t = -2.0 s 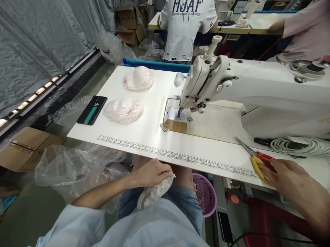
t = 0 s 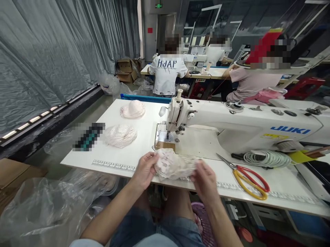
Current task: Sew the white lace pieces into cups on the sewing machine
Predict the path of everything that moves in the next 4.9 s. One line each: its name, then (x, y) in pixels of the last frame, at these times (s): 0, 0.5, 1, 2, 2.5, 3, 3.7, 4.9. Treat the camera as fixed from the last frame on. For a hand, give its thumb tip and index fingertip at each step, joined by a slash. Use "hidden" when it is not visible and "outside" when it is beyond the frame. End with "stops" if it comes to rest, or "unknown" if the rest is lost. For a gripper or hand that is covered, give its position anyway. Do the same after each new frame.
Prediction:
white lace cup piece: (166, 165) (148, 154) (148, 149) stops
white lace cup piece: (187, 167) (185, 153) (188, 153) stops
sheer white mesh lining piece: hidden hidden hidden (211, 167) (180, 190) (164, 196) (151, 192) (148, 150)
sheer white mesh lining piece: hidden hidden hidden (219, 170) (188, 192) (237, 231) (194, 211) (171, 194)
left hand: (160, 155)/(157, 155) (161, 159)/(165, 157) (165, 164)/(173, 158) (209, 170)/(205, 176) (183, 169)/(187, 172) (178, 180)/(179, 184) (153, 175)/(157, 180) (176, 176)/(181, 176)
right hand: (199, 163)/(195, 170) (185, 145)/(188, 152) unknown

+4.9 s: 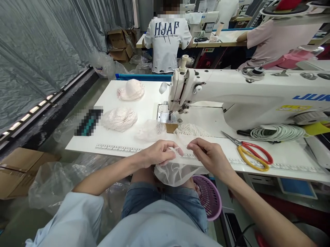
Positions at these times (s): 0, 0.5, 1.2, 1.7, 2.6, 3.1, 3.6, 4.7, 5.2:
white lace cup piece: (151, 130) (151, 130) (162, 127) (160, 134) (161, 136) (168, 135) (170, 136) (173, 127) (172, 125)
white lace cup piece: (192, 132) (192, 132) (208, 119) (210, 120) stops
sheer white mesh lining piece: (150, 132) (150, 132) (159, 130) (159, 137) (159, 140) (167, 139) (168, 141) (170, 132) hidden
sheer white mesh lining piece: (175, 170) (204, 169) (209, 117) hidden hidden hidden hidden hidden hidden
left hand: (179, 154)/(185, 154) (191, 145)/(189, 151) (162, 141)/(162, 135) (158, 123)/(157, 120) (158, 124)/(154, 124) (165, 126)/(170, 116) unknown
right hand: (190, 143)/(190, 150) (206, 142)/(209, 151) (201, 129)/(203, 121) (167, 123)/(171, 126) (169, 130)/(172, 125) (169, 123)/(172, 127) (176, 122)/(179, 128) (178, 121)/(176, 120) (178, 122)/(176, 121)

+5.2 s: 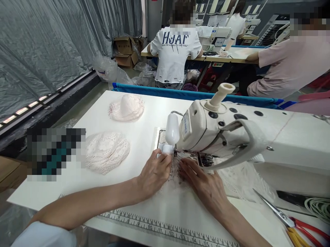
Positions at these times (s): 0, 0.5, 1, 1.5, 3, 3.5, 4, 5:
white lace cup piece: (175, 170) (177, 171) (177, 172) (179, 169) (172, 151) (172, 152) (170, 147) (163, 205)
left hand: (165, 161)/(171, 166) (179, 200)/(172, 181) (175, 181)/(167, 178) (176, 182)/(171, 177) (174, 168)/(178, 162) (173, 171)/(172, 168) (172, 166)/(173, 159) (167, 198)/(161, 191)
right hand: (185, 168)/(182, 163) (176, 197)/(177, 182) (183, 184)/(179, 184) (179, 183)/(179, 183) (179, 172)/(180, 160) (180, 180)/(178, 167) (183, 172)/(182, 160) (172, 196)/(177, 200)

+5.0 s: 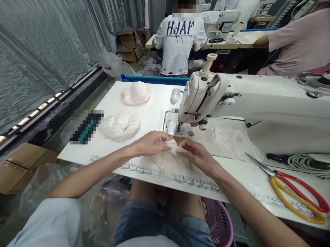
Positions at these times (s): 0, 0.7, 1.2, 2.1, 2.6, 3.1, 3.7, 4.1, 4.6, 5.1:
white lace cup piece: (170, 155) (173, 221) (174, 220) (172, 226) (170, 229) (170, 223) (171, 224) (172, 219) (172, 214) (165, 148)
sheer white mesh lining piece: (169, 165) (167, 229) (171, 227) (165, 228) (164, 234) (167, 228) (169, 231) (172, 226) (171, 222) (156, 156)
left hand: (173, 149)/(169, 147) (174, 221)/(178, 209) (171, 230)/(176, 210) (170, 225)/(167, 219) (171, 225)/(169, 220) (170, 224)/(169, 216) (169, 227)/(172, 211) (171, 230)/(171, 216) (173, 215)/(170, 213) (173, 137)/(170, 138)
right hand: (177, 149)/(180, 153) (188, 238)/(185, 218) (185, 238)/(187, 236) (191, 240)/(183, 235) outside/(187, 246) (179, 240)/(186, 240) (175, 226)/(179, 229) (173, 225)/(180, 225) (173, 218)/(182, 218) (187, 147)/(182, 141)

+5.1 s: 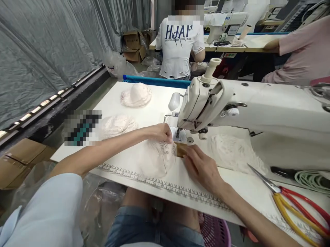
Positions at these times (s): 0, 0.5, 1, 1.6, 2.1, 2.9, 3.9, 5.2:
white lace cup piece: (162, 154) (167, 152) (170, 149) (171, 146) (169, 141) (170, 134) (169, 132) (171, 129)
sheer white mesh lining piece: (153, 162) (156, 161) (159, 157) (160, 156) (154, 131) stops
left hand: (172, 143)/(168, 144) (176, 141)/(175, 143) (177, 136)/(174, 135) (176, 141)/(175, 141) (173, 131)/(174, 136) (176, 140)/(173, 143) (163, 141)/(159, 151) (177, 146)/(176, 144)

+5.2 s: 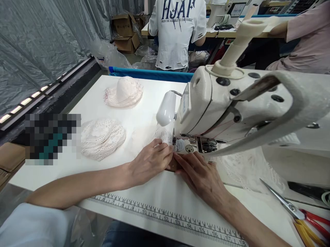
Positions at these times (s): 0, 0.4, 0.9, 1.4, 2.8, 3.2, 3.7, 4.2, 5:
white lace cup piece: (164, 137) (163, 136) (163, 134) (164, 132) (169, 148) (167, 146) (164, 137) (163, 138) (161, 134)
sheer white mesh lining piece: (144, 137) (144, 136) (143, 136) (145, 129) (147, 144) (146, 145) (146, 139) (146, 142) (149, 132)
left hand: (171, 160)/(170, 156) (169, 157)/(169, 157) (170, 155)/(166, 156) (175, 160)/(167, 151) (171, 164)/(167, 165) (176, 171)/(171, 161) (176, 163)/(173, 154) (179, 166)/(170, 159) (166, 155)/(165, 145)
right hand: (179, 166)/(176, 154) (179, 167)/(177, 155) (176, 168)/(176, 153) (177, 166)/(175, 151) (179, 175)/(176, 167) (179, 178)/(175, 170) (181, 168)/(177, 155) (181, 170)/(177, 158) (180, 165)/(177, 153)

